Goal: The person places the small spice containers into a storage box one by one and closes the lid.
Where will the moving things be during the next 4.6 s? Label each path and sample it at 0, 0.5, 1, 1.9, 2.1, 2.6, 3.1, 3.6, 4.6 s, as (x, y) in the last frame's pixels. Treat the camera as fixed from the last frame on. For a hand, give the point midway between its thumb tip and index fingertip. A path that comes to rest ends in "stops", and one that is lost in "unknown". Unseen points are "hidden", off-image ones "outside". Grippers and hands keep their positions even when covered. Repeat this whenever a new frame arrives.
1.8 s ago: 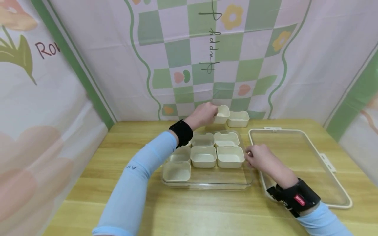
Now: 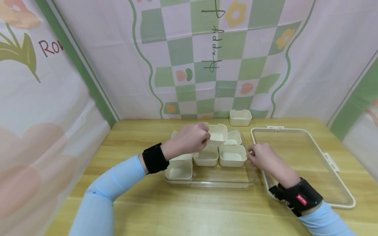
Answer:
small cream spice container: (216, 135) (213, 142) (211, 154) (210, 168) (209, 170) stops
left hand: (209, 140) (206, 148) (205, 160) (204, 174) (204, 176) stops

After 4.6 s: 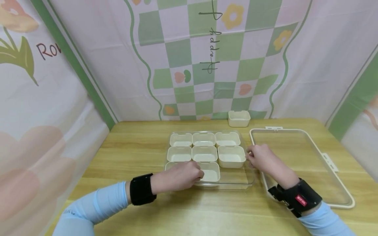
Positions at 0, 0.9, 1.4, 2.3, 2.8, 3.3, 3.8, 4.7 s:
left hand: (205, 179) (204, 179) (204, 179) (220, 145) (224, 130) (229, 122) (233, 116) (242, 111)

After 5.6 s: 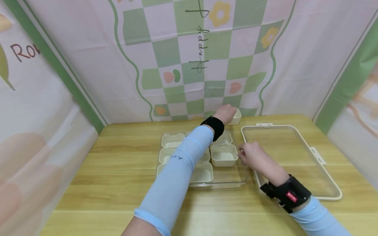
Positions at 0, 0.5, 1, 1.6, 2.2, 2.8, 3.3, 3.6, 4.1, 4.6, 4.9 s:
small cream spice container: (234, 117) (233, 117) (233, 116) (230, 116) (229, 112) (226, 111) (225, 114) (224, 117) (224, 123) (227, 133) (229, 139)
left hand: (239, 115) (236, 114) (236, 113) (233, 112) (230, 111) (226, 113) (221, 117) (219, 120) (219, 128) (221, 139) (222, 144)

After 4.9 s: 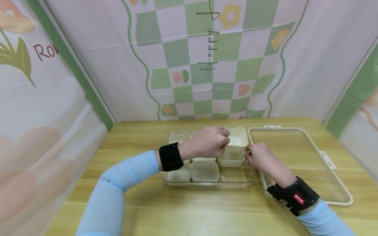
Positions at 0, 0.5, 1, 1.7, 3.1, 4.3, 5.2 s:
small cream spice container: (236, 139) (238, 153) (239, 162) (239, 169) (240, 172) (238, 172) (233, 172)
left hand: (228, 145) (229, 157) (230, 167) (232, 173) (234, 177) (235, 177) (218, 162)
right hand: (254, 156) (258, 158) (254, 154) (254, 154) (253, 155) (253, 155) (258, 149)

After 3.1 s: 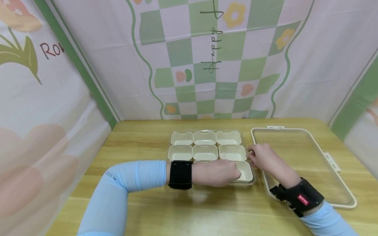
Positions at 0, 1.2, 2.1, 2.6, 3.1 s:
left hand: (236, 177) (237, 177) (219, 161) (193, 146) (177, 143)
right hand: (255, 155) (255, 155) (260, 149) (277, 147) (292, 146)

